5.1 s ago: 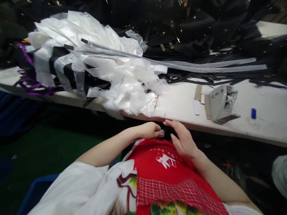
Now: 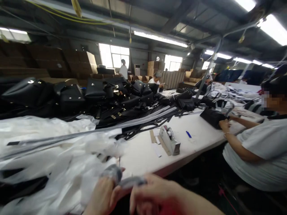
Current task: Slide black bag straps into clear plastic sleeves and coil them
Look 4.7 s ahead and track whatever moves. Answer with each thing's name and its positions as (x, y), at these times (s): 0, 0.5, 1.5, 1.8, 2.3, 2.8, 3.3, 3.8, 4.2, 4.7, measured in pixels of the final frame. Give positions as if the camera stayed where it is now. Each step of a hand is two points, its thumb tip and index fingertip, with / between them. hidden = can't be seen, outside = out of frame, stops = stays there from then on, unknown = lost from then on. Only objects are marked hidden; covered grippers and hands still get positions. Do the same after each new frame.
black strap in clear plastic sleeve: (123, 178) (122, 177) (125, 199) (124, 190) outside outside outside outside outside outside
white paper strip: (157, 150) (157, 150) (157, 150) (157, 150) (157, 150) (153, 146) (152, 147) (149, 153) (138, 212) outside
left hand: (119, 184)/(119, 180) (110, 164)/(114, 185) (127, 191)/outside (118, 171)/(125, 193) (144, 210)/(147, 197) (140, 210)/outside (139, 205)/(144, 214) (139, 204)/(144, 214) (141, 204)/(146, 213) (142, 201)/(149, 211)
right hand: (137, 182)/(136, 196) (136, 177)/(139, 187) (136, 187)/(140, 189) (131, 182)/(124, 195) outside (156, 149)/(157, 150) (158, 150)/(159, 151) (154, 154)/(156, 156) (145, 189)/(142, 195) outside

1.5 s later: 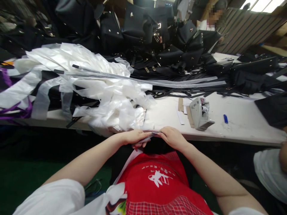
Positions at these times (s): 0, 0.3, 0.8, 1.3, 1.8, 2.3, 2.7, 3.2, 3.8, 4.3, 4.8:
black strap in clear plastic sleeve: (148, 137) (150, 131) (158, 162) (157, 157) (156, 155) (155, 155) (154, 159) (154, 157) (158, 159) (160, 161) (157, 159)
white paper strip: (181, 118) (181, 118) (181, 118) (179, 112) (177, 112) (172, 116) (157, 149) (160, 155) (163, 149) (163, 154) (157, 151)
left hand: (152, 133)/(144, 147) (147, 117)/(151, 134) (160, 149)/(163, 143) (157, 148)/(159, 154) (157, 145)/(159, 151) (157, 144)/(159, 151) (159, 145)/(160, 151) (161, 144)/(162, 151) (162, 156)/(164, 156) (162, 159)/(163, 162) (157, 151)/(155, 156)
right hand: (158, 134)/(160, 137) (156, 129)/(147, 134) (158, 157)/(160, 156) (181, 116)/(181, 117) (183, 117)/(182, 118) (177, 119)/(179, 121) (167, 140)/(162, 141) (166, 162)/(158, 162) (160, 153)/(159, 142) (157, 145)/(158, 152) (159, 146)/(158, 151)

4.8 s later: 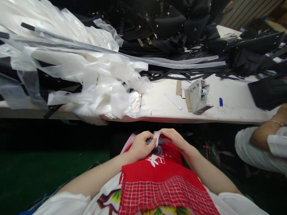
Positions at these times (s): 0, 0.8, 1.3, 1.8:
black strap in clear plastic sleeve: (157, 146) (149, 137) (161, 131) (162, 131)
white paper strip: (157, 138) (152, 139) (162, 132) (170, 130)
left hand: (156, 139)/(154, 143) (157, 143)/(155, 136) (160, 129)/(157, 126) (164, 127)/(160, 127)
right hand: (158, 133)/(156, 138) (158, 144)/(152, 138) (212, 104)/(211, 101) (214, 102)/(210, 104)

